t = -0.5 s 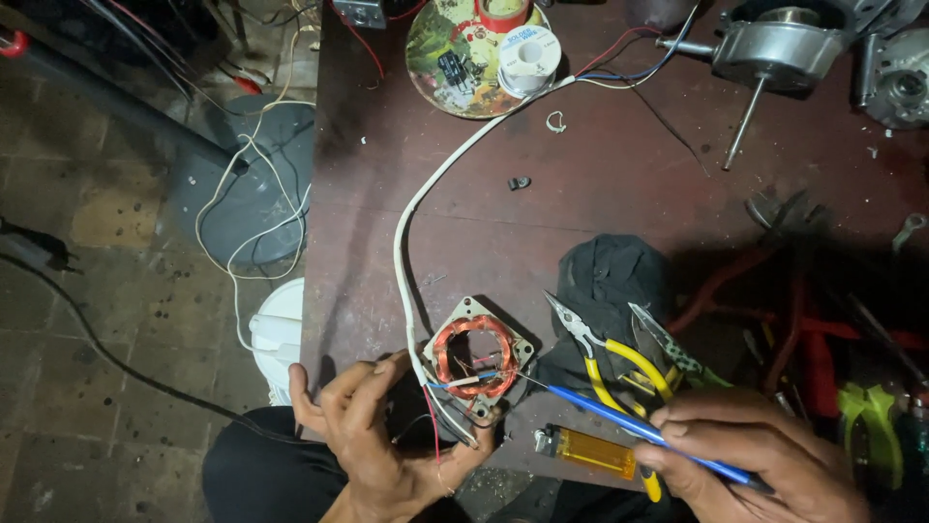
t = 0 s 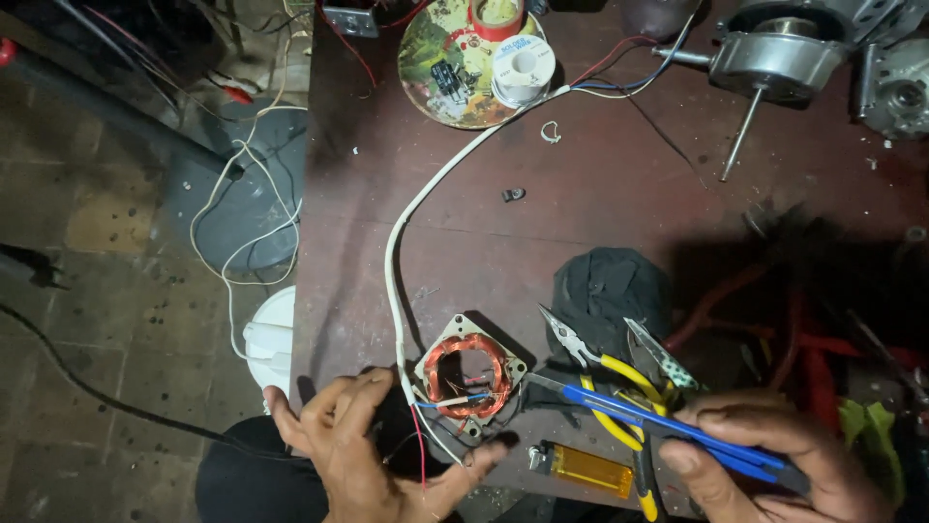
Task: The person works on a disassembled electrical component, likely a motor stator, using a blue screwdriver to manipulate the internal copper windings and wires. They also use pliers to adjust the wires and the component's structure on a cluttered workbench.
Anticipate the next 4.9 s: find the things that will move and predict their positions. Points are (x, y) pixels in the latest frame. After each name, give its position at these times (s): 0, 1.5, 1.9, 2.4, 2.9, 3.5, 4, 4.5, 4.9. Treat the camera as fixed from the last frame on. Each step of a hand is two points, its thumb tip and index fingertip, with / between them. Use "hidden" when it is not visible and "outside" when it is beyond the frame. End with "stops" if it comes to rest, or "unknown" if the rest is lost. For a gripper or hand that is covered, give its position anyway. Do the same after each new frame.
blue utility knife: (668, 429) (636, 419) (634, 420) (635, 428) (619, 437) (604, 442) (602, 443) (660, 428) (647, 437)
motor stator with copper windings: (469, 376) (482, 368) (483, 368) (482, 369) (478, 371) (476, 372) (485, 369) (494, 371) (468, 374)
left hand: (492, 454)/(391, 381) (488, 468)/(493, 423) (483, 442)/(492, 425) (487, 450)/(482, 435) (471, 429)/(475, 431) (468, 431)/(473, 429) (491, 458)/(473, 432) (481, 468)/(476, 442) (415, 466)/(411, 483)
right hand: (672, 446)/(704, 421) (625, 433)/(647, 406) (620, 428)/(644, 408) (622, 427)/(647, 421) (607, 449)/(642, 446) (587, 463)/(628, 458) (583, 463)/(621, 466) (646, 428)/(675, 428) (633, 441)/(665, 440)

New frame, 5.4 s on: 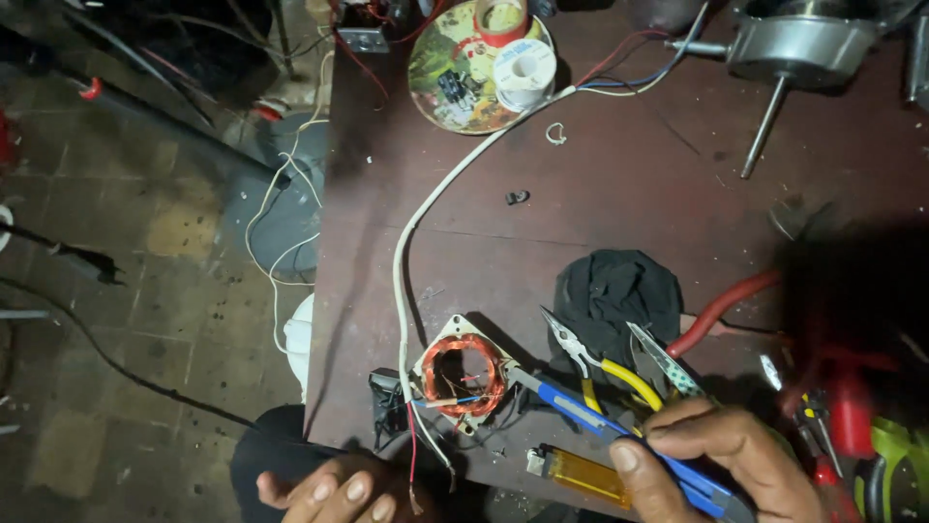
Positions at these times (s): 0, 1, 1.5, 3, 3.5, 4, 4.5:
blue utility knife: (627, 440) (612, 446) (579, 466) (662, 477) (646, 475) (636, 491) (626, 480)
left hand: (254, 490)/(294, 521) outside/(392, 498) outside/(363, 517) (452, 478)/(336, 399) (428, 468)/(325, 421) (392, 470)/(329, 444) (409, 475)/(348, 461)
right hand: (615, 444)/(646, 452) (592, 450)/(627, 450) (566, 477)/(597, 490) (677, 483)/(696, 500) (660, 484)/(684, 504) (643, 507)/(663, 516) (627, 479)/(651, 476)

